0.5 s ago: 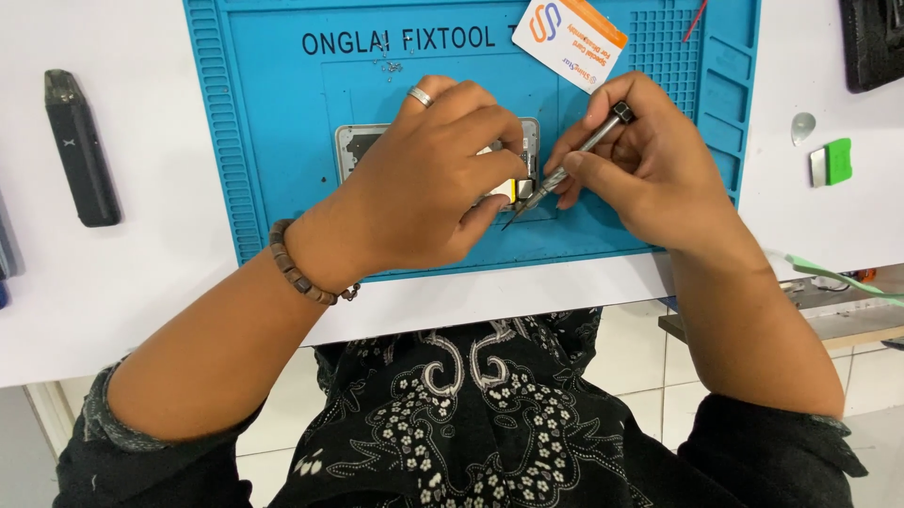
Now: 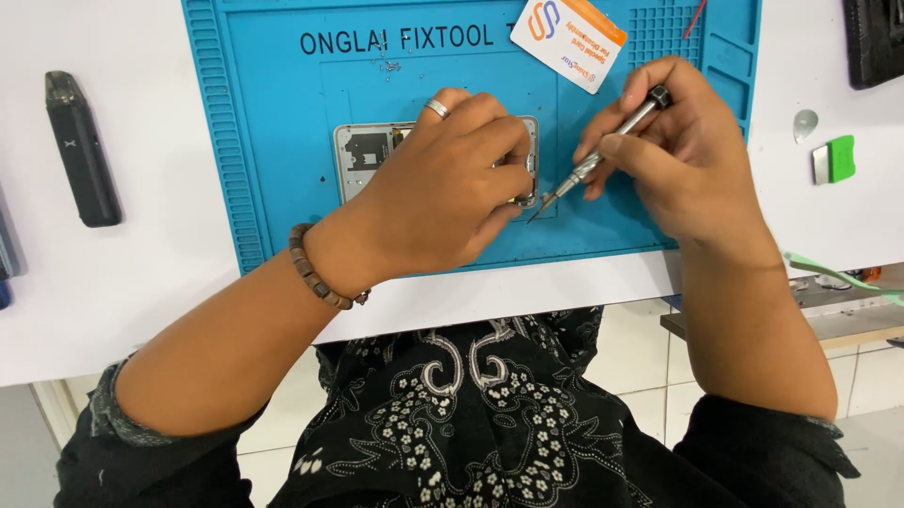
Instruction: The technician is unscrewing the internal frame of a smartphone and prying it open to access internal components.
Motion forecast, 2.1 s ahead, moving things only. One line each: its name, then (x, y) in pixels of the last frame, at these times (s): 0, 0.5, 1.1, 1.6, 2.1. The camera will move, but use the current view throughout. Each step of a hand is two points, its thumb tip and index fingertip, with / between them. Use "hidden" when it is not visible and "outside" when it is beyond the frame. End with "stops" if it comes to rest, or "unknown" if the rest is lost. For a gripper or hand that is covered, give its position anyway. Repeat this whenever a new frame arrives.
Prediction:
silver precision screwdriver: (599, 154) (625, 142) (734, 107) (686, 146) (678, 153)
left hand: (515, 201)/(505, 197) (521, 171)/(505, 202) (394, 62)/(396, 84) (341, 12)/(336, 39) unknown
right hand: (603, 139)/(627, 111) (638, 126)/(662, 96) (731, 110)/(779, 111) (692, 147)/(704, 154) (453, 223)/(428, 115)

